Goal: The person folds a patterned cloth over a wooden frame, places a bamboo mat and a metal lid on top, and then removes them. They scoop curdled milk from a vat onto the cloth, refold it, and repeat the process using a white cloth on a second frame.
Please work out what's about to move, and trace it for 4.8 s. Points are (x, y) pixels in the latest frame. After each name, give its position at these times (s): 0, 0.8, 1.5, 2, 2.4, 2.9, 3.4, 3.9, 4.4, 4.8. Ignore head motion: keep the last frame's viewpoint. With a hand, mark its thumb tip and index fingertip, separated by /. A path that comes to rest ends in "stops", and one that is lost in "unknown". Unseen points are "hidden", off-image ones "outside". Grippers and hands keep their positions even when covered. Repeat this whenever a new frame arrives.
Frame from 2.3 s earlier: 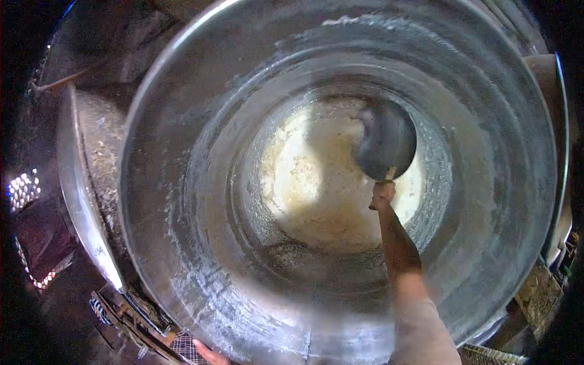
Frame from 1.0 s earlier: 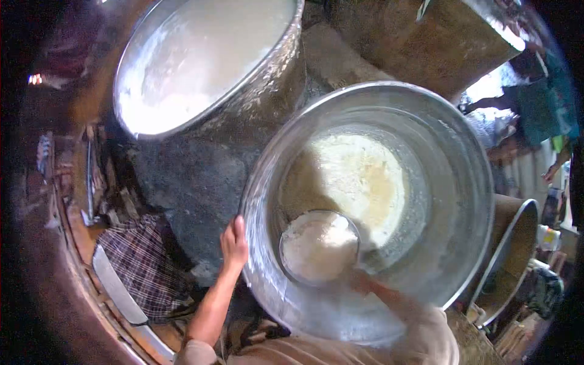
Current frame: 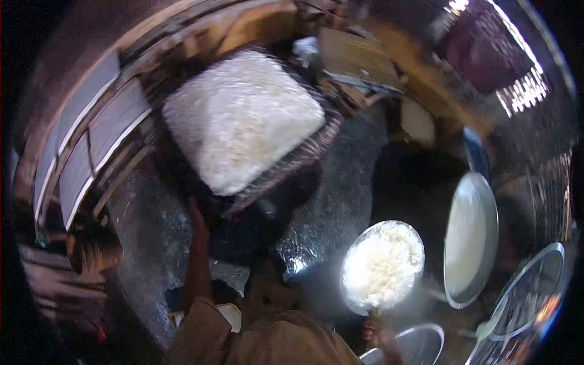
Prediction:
metal scoop with wooden handle: (383, 267) (248, 123) (291, 119) (429, 123) (449, 320) (342, 314) (327, 328) (355, 351) (448, 340) (398, 243)
left hand: (189, 200)/(197, 195) (221, 208)/(215, 205) (225, 213)/(217, 206) (228, 200)/(219, 191) (412, 299)/(408, 292) (430, 302)/(421, 293) (432, 290)/(426, 278) (426, 296)/(418, 289) (401, 263)/(396, 253) (235, 181)/(231, 174)
right hand: (369, 319)/(369, 314) (263, 164)/(259, 171) (323, 145)/(316, 148) (407, 184)/(420, 181) (421, 328)/(417, 329) (344, 305)/(344, 304) (331, 323)/(331, 317) (336, 355)/(335, 355) outside (390, 292)/(383, 289)

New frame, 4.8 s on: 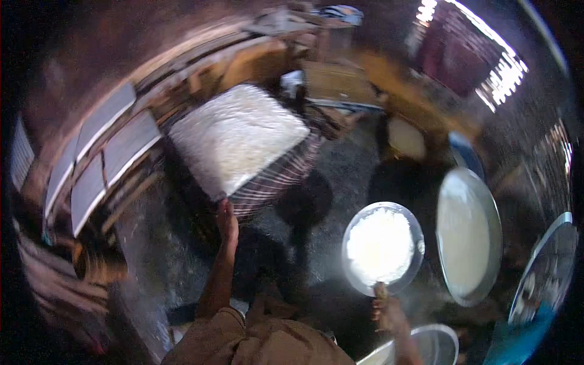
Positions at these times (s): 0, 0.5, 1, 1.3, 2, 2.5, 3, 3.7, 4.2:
metal scoop with wooden handle: (383, 248) (256, 159) (249, 141) (257, 120) (355, 152) (481, 311) (339, 351) (393, 354) (455, 340)
left hand: (228, 201)/(226, 197) (206, 203)/(214, 206) (223, 227)/(231, 230) (228, 235)/(234, 236) (209, 224)/(210, 214) (387, 268)/(389, 264) (424, 296)/(415, 295) (425, 300)/(414, 295) (390, 285)/(389, 279)
right hand: (381, 296)/(375, 296) (281, 196)/(276, 205) (275, 147)/(278, 145) (286, 128)/(287, 125) (368, 196)/(376, 189) (452, 338)/(453, 337) (326, 346)/(325, 344) (373, 352)/(374, 353) (421, 358)/(422, 359)

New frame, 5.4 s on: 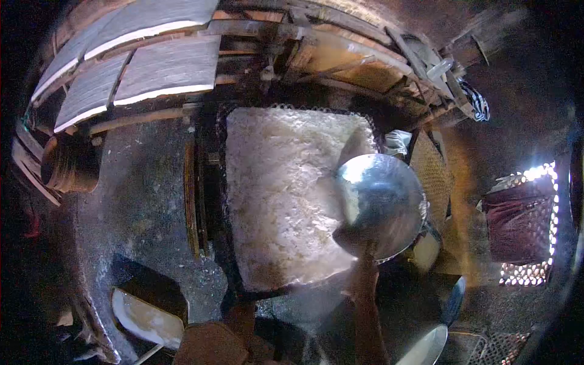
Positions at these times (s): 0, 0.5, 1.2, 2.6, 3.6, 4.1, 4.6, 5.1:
metal scoop with wooden handle: (380, 207) (386, 317) outside outside (374, 333) (348, 210) (426, 268) outside
brown plaid cloth: (292, 292) (302, 257) (358, 254) (384, 307) (309, 257) (297, 281) (307, 271) (361, 249)
left hand: (256, 266)/(261, 263) (263, 268)/(263, 263) (293, 241)/(293, 250) (353, 262)/(342, 264) (267, 293)/(269, 291) (266, 306)/(268, 304) (274, 299)/(276, 297) (304, 264)/(303, 246)
right hand: (364, 256)/(359, 261) (370, 353)/(384, 349) outside outside outside/(333, 362) (339, 259)/(329, 260) (398, 312)/(413, 311) outside

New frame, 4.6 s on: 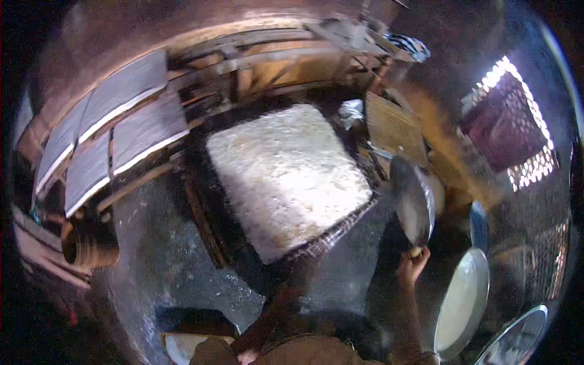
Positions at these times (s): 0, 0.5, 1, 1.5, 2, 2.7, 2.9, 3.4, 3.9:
metal scoop with wooden handle: (412, 201) (409, 333) (400, 341) hidden hidden hidden hidden hidden hidden
brown plaid cloth: (315, 251) (331, 204) (343, 195) (329, 244) (316, 262) (331, 239) (323, 201) (310, 212) (313, 226)
left hand: (293, 283)/(294, 282) (296, 238)/(292, 224) (268, 167)/(269, 174) (285, 295)/(289, 292) (295, 343)/(283, 335) (184, 316)/(170, 300) (170, 212)/(155, 201) (175, 188)/(175, 194) (200, 158)/(199, 157)
right hand: (407, 251)/(421, 244) (419, 346)/(424, 341) (403, 359)/(409, 352) (380, 324)/(379, 316) (383, 253)/(372, 250) (452, 154)/(447, 148) (421, 125)/(419, 117) (367, 117)/(365, 117) (332, 126)/(331, 128)

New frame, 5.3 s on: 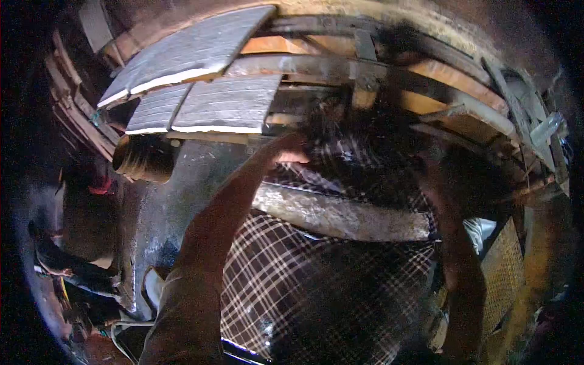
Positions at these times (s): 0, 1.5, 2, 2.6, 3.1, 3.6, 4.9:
brown plaid cloth: (328, 265) (301, 231) (301, 231) (301, 231) (301, 231) (301, 231) (353, 258)
woven bamboo mat: (500, 274) (481, 262) (527, 294) (330, 234) (326, 250) (295, 237) (295, 237)
left hand: (307, 152)/(304, 142) (189, 289)/(193, 287) (373, 320)/(379, 310) (223, 278)/(229, 267) (235, 287)/(228, 278) (297, 260)/(291, 245) (272, 199)/(275, 189)
right hand: (410, 167)/(420, 157) (424, 281)/(424, 279) (536, 246)/(537, 237) (415, 325)/(423, 305) (404, 326)/(407, 314) (379, 303)/(373, 297) (330, 319)/(325, 309)

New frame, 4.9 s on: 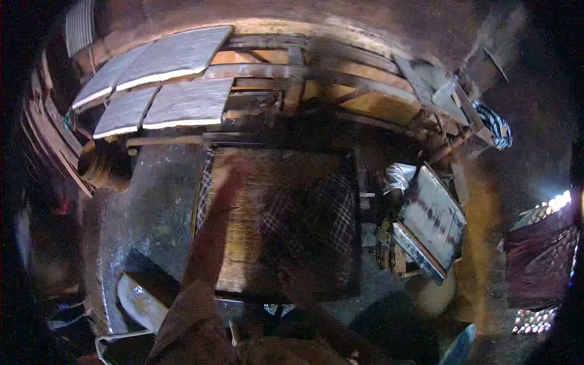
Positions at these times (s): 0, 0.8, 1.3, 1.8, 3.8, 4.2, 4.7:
brown plaid cloth: (306, 219) (253, 234) (213, 210) (260, 222) stops
grey square press lid: (429, 222) (429, 222) (429, 222) (429, 222) (402, 219) (411, 220) (342, 252)
left hand: (235, 169)/(237, 161) (241, 277)/(244, 272) (216, 267)/(218, 258) (215, 269)/(215, 260) (330, 195)/(330, 190) (341, 220)/(337, 216) (259, 283)/(251, 277)
right hand: (300, 273)/(293, 267) (247, 195)/(247, 185) (229, 167)/(232, 158) (365, 221)/(364, 212) (414, 280)/(419, 279) (420, 283)/(423, 281) (386, 270)/(386, 262)

